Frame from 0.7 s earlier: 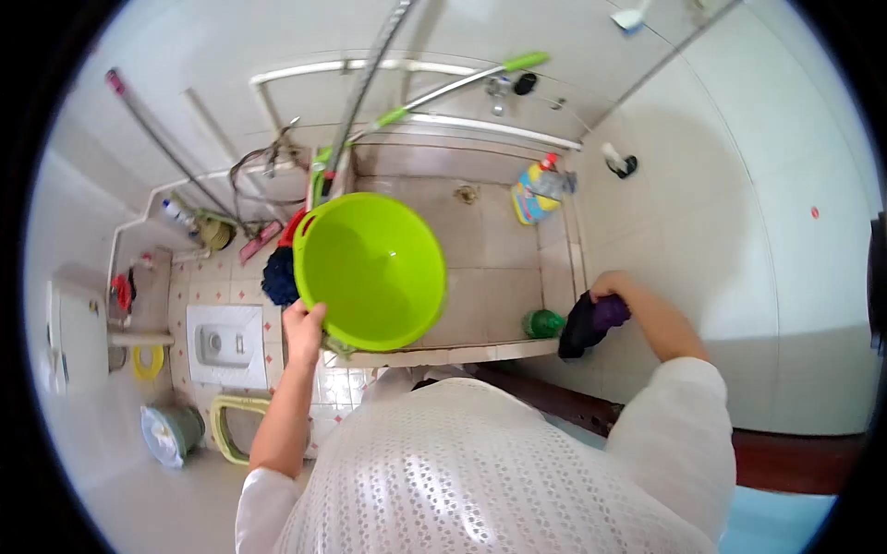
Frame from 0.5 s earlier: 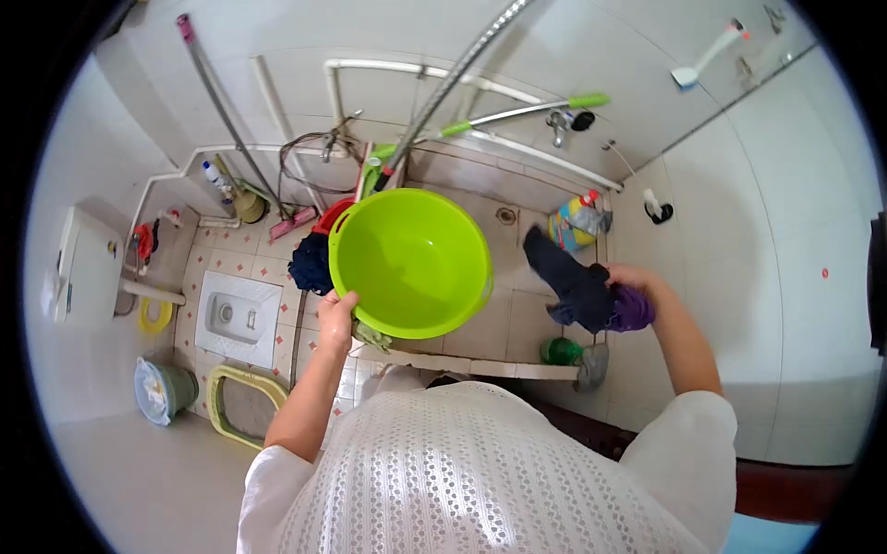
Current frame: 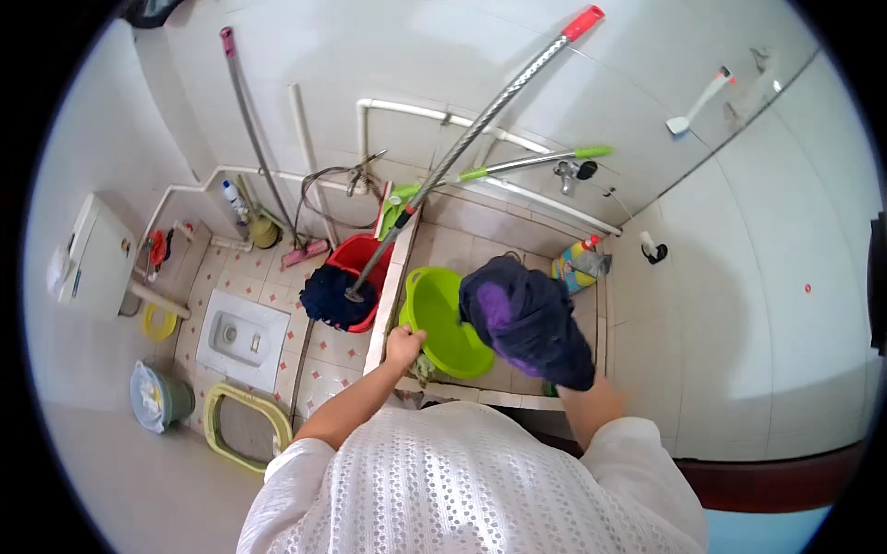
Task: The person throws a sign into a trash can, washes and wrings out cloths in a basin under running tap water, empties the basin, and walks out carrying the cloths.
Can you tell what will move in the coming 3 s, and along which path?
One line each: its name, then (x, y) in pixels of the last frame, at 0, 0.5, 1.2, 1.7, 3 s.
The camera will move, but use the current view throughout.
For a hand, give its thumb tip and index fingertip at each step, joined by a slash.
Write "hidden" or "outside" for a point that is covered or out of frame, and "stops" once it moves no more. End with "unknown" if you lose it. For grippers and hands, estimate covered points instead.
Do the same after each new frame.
green plastic basin: (446, 323) (470, 328) (470, 328) hidden hidden
dark navy cloth: (538, 321) (544, 396) (563, 508) outside hidden
purple cloth: (499, 316) (570, 442) outside outside hidden
left hand: (420, 334)/(419, 336) (438, 333)/(433, 333) (594, 502)/(575, 518) outside unknown
right hand: (530, 323)/(501, 302) (560, 397)/(539, 380) outside/(595, 553) outside unknown

